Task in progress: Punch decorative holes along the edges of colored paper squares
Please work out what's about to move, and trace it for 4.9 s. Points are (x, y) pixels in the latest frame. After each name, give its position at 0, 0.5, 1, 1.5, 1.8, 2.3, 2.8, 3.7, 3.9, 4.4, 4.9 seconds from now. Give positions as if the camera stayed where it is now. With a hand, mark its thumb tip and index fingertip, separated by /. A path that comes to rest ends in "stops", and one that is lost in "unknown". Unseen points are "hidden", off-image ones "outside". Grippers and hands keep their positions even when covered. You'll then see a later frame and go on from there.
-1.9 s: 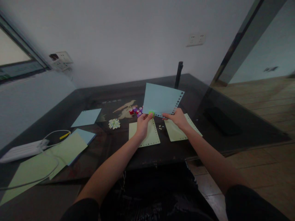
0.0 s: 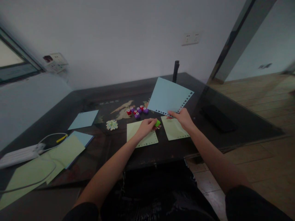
blue paper square with punched edges: (169, 97) (168, 98) (169, 97) (185, 88) (185, 89) (186, 87) (183, 90) (182, 90) (181, 90) (163, 105) (168, 108)
green craft punch: (158, 123) (154, 121) (154, 120) (159, 115) (160, 109) (160, 109) (166, 113) (167, 110) stops
left hand: (158, 119)/(160, 125) (153, 114)/(159, 121) (155, 115)/(158, 119) (162, 118)/(162, 117) (163, 111)/(162, 109) (161, 112)/(161, 109) (166, 116)/(166, 112) (167, 113)/(167, 108) (164, 110)/(165, 107) (153, 111)/(152, 112) (156, 114)/(155, 113)
right hand: (167, 112)/(168, 111) (167, 112)/(168, 112) (167, 112)/(168, 112) (179, 103)/(179, 103) (179, 103)/(178, 104) (180, 103)/(178, 103) (178, 104)/(177, 105) (179, 104)/(178, 104) (178, 104)/(178, 104) (169, 115)/(168, 115) (180, 107)/(180, 106)

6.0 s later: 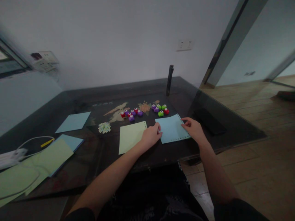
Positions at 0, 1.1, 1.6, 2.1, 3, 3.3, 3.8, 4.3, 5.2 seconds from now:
green paper square with punched edges: (133, 136) (133, 136) (133, 136) (133, 136) (133, 136) (133, 136) (133, 136) (135, 136) (138, 119)
left hand: (161, 133)/(160, 131) (169, 144)/(170, 141) (168, 143)/(170, 140) (168, 143)/(170, 141) (151, 128)/(153, 126) (123, 125)/(125, 123) (131, 135)/(128, 124) (131, 136)/(128, 125) unknown
right hand: (183, 125)/(181, 121) (183, 125)/(182, 122) (185, 125)/(183, 123) (185, 125)/(183, 123) (181, 119)/(179, 117) (146, 121)/(143, 118) (141, 130)/(140, 121) (142, 127)/(141, 123) (145, 113)/(145, 112)

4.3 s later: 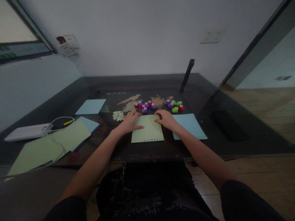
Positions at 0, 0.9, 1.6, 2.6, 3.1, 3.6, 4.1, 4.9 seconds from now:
green paper square with punched edges: (147, 128) (154, 111) (155, 112) hidden (125, 95) (127, 96) (133, 98) (150, 98)
purple craft punch: (153, 107) (153, 107) (153, 107) (153, 107) (153, 107) (153, 105) (157, 106) (168, 113)
right hand: (156, 120)/(155, 116) (162, 106)/(161, 106) (163, 105)/(161, 105) (167, 100)/(164, 104) (158, 110)/(157, 110) (152, 108)/(153, 102) (154, 109)/(156, 106) (167, 112)/(167, 109)

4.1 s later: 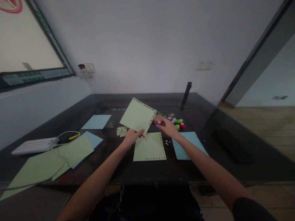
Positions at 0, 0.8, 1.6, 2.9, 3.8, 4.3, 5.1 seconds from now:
green paper square with punched edges: (138, 116) (152, 116) (155, 117) (159, 120) stops
purple craft punch: (159, 123) (170, 131) (169, 132) stops
left hand: (145, 129)/(145, 131) (160, 132)/(159, 132) (161, 134)/(160, 135) (162, 137)/(162, 137) stops
right hand: (157, 126)/(158, 123) (169, 130)/(168, 127) (168, 133)/(168, 130) (166, 135)/(167, 132) stops

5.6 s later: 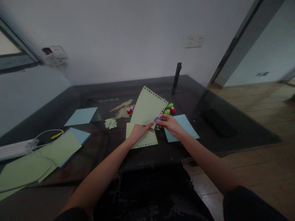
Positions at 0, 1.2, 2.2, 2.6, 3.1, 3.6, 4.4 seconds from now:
green paper square with punched edges: (148, 107) (149, 107) (149, 106) (149, 105) (145, 104) (143, 103) (141, 104)
left hand: (153, 124)/(153, 121) (153, 124)/(153, 121) (153, 123)/(153, 122) (152, 122)/(153, 124) (150, 121)/(151, 125) stops
right hand: (156, 122)/(158, 120) (156, 122)/(158, 119) (156, 121)/(159, 119) (156, 121)/(157, 118) (158, 119)/(157, 117) (162, 112)/(158, 118) (158, 119)/(156, 116)

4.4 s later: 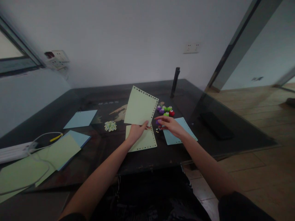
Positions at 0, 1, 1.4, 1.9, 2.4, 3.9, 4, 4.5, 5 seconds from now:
green paper square with punched edges: (141, 107) (150, 110) (152, 111) (152, 111) (154, 112) (179, 126) (178, 127) (179, 130) (178, 130)
purple craft punch: (158, 122) (172, 113) (171, 112) (173, 113) hidden (173, 114) stops
left hand: (148, 122)/(148, 124) (147, 121)/(146, 118) (148, 123)/(147, 118) (149, 123)/(147, 119) (150, 123)/(149, 119) (166, 129)/(165, 126) (166, 131)/(165, 128) (166, 130)/(163, 127) (161, 126)/(159, 123)
right hand: (157, 122)/(155, 119) (172, 116)/(172, 113) (170, 116)/(169, 112) (169, 115)/(169, 114) (169, 116)/(165, 115) (188, 122)/(187, 117) (188, 124)/(187, 119) (187, 126)/(185, 121) (188, 126)/(186, 121)

